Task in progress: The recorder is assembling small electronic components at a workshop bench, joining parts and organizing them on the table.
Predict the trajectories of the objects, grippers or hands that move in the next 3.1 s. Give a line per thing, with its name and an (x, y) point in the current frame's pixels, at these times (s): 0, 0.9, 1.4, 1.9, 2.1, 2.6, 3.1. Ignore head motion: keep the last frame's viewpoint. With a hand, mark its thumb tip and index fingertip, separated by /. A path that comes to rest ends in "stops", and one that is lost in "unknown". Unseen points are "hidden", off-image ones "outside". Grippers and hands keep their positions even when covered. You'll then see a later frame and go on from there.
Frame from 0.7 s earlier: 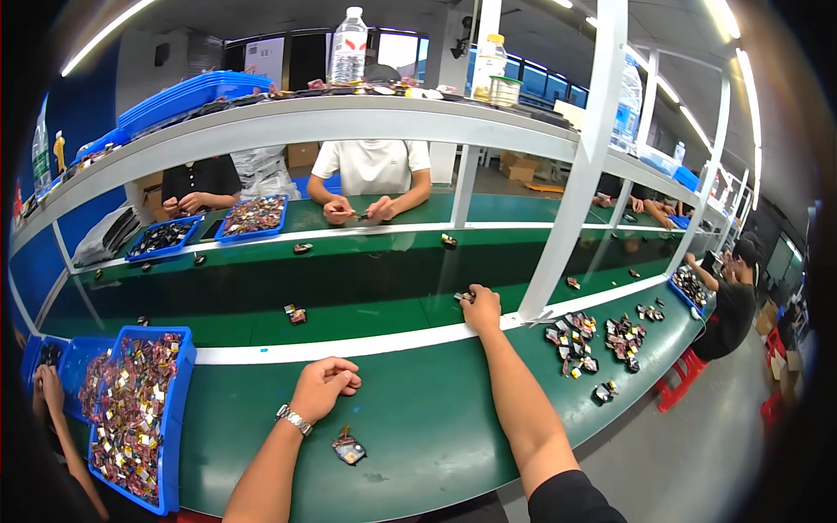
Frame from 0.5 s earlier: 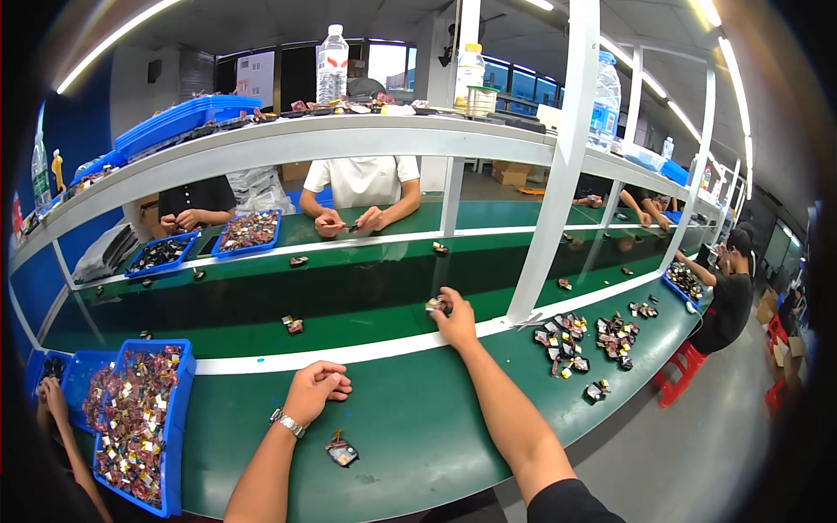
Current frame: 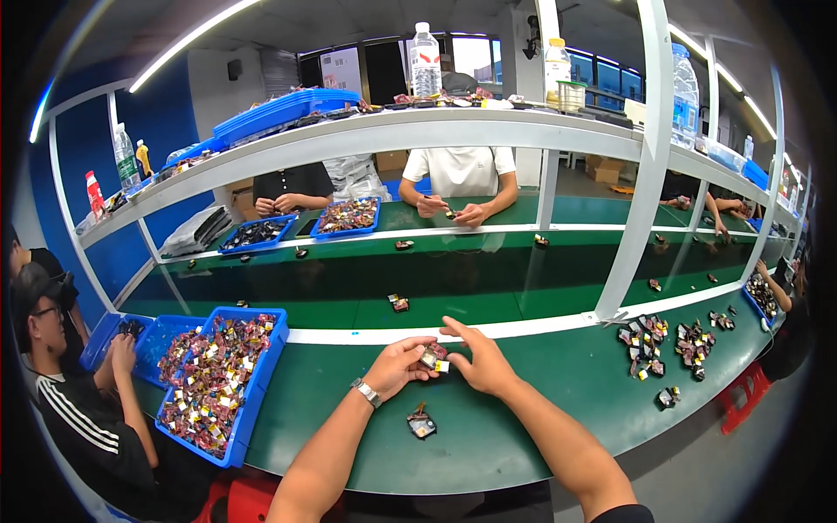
left hand: (423, 347)/(437, 342) (436, 362)/(442, 344) (439, 365)/(445, 345) (435, 360)/(441, 346) (435, 358)/(441, 347) (433, 356)/(438, 347) (428, 351)/(432, 339)
right hand: (452, 360)/(444, 322) (451, 368)/(446, 360) (449, 364)/(448, 360) (446, 364)/(446, 359) (445, 366)/(445, 361) (442, 364)/(441, 357) (441, 359)/(435, 351)

